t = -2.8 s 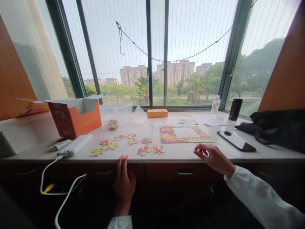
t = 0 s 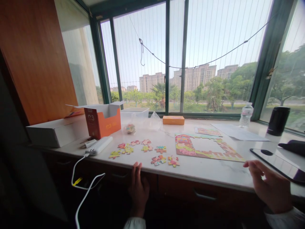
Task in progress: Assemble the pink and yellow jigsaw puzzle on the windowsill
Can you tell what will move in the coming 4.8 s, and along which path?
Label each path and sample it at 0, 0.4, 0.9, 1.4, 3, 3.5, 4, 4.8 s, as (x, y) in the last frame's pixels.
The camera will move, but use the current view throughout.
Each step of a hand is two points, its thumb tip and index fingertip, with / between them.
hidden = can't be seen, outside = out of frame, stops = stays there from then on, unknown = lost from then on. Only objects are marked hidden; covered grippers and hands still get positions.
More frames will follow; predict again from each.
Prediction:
left hand: (142, 176)/(140, 164) (141, 177)/(140, 164) (142, 177)/(140, 164) (142, 178)/(141, 164) (143, 178)/(142, 165) (143, 180)/(142, 166) (141, 183)/(141, 166) (123, 167)/(127, 156)

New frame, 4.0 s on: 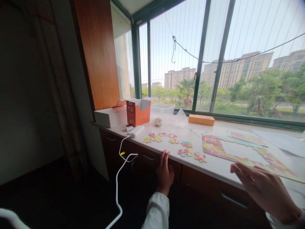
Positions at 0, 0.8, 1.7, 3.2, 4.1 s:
pink and red jigsaw piece: (152, 135) (152, 135) (152, 132) (216, 129) (225, 138)
left hand: (167, 165)/(168, 152) (154, 149)/(157, 141) (147, 134)/(148, 128) (213, 131)/(212, 127) (219, 140)/(219, 140)
right hand: (234, 171)/(233, 171) (161, 136)/(163, 136) (152, 135)/(157, 133) (219, 129)/(218, 128) (226, 138)/(227, 138)

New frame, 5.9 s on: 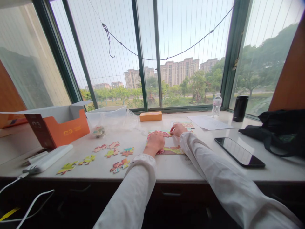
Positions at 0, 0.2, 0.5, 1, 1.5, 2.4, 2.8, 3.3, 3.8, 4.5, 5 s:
pink and red jigsaw piece: (166, 134) (166, 135) (165, 134) (166, 135) (159, 137) stops
right hand: (171, 134)/(171, 133) (170, 134)/(171, 133) (170, 130)/(171, 129) (170, 135)/(171, 134) (172, 126)/(175, 128) (166, 128)/(169, 131) (167, 128)/(169, 131) (164, 130)/(168, 133) (162, 131)/(165, 134) (161, 133)/(165, 136) (160, 134)/(164, 137)

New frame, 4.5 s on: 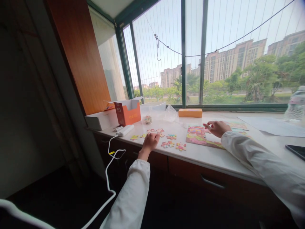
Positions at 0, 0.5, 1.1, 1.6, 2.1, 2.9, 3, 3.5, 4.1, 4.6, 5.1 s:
pink, orange and blue jigsaw piece: (168, 144) (168, 144) (168, 144) (168, 144) (176, 136) (207, 128) (208, 129) stops
left hand: (159, 132)/(157, 141) (153, 129)/(154, 137) (154, 129)/(154, 137) (165, 144)/(164, 139) (174, 140)/(171, 136) (203, 130)/(205, 129) (203, 132)/(206, 131) stops
right hand: (203, 125)/(206, 128) (201, 125)/(205, 129) (198, 126)/(202, 131) (180, 139)/(180, 139) (182, 141)/(179, 133) (213, 134)/(214, 130) stops

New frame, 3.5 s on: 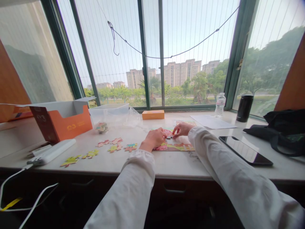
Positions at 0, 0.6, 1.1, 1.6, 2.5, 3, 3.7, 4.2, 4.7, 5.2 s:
left hand: (164, 137)/(167, 137) (165, 137)/(168, 137) (165, 137)/(168, 138) (165, 137)/(168, 138) (142, 127)/(147, 126) (136, 168)/(136, 154) (136, 165)/(137, 151) (135, 166)/(135, 155) (128, 154)/(128, 144) (126, 151)/(128, 142)
right hand: (173, 139)/(173, 134) (173, 139)/(173, 135) (173, 137)/(173, 133) (173, 138)/(173, 135) (172, 133)/(173, 131) (155, 143)/(156, 141) (141, 168)/(143, 155) (142, 167)/(143, 157) (143, 156)/(146, 154) (135, 155)/(137, 146)

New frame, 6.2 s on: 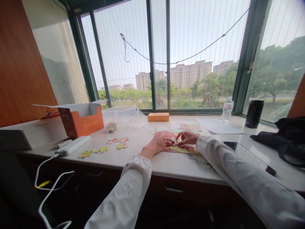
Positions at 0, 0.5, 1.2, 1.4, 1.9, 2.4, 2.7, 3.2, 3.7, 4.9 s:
left hand: (172, 144)/(175, 143) (170, 146)/(175, 145) (172, 143)/(174, 144) (171, 143)/(173, 142) (162, 141)/(171, 144) (164, 143)/(171, 146) (163, 141)/(170, 142) (163, 141)/(169, 142) (166, 144)/(171, 145) (167, 148)/(169, 148)
right hand: (177, 146)/(177, 141) (176, 146)/(178, 141) (176, 146)/(178, 142) (176, 145)/(178, 142) (172, 145)/(174, 143) (175, 139)/(177, 138) (176, 144)/(177, 141) (178, 142)/(178, 140) (179, 141)/(180, 138) (178, 138)/(177, 136)

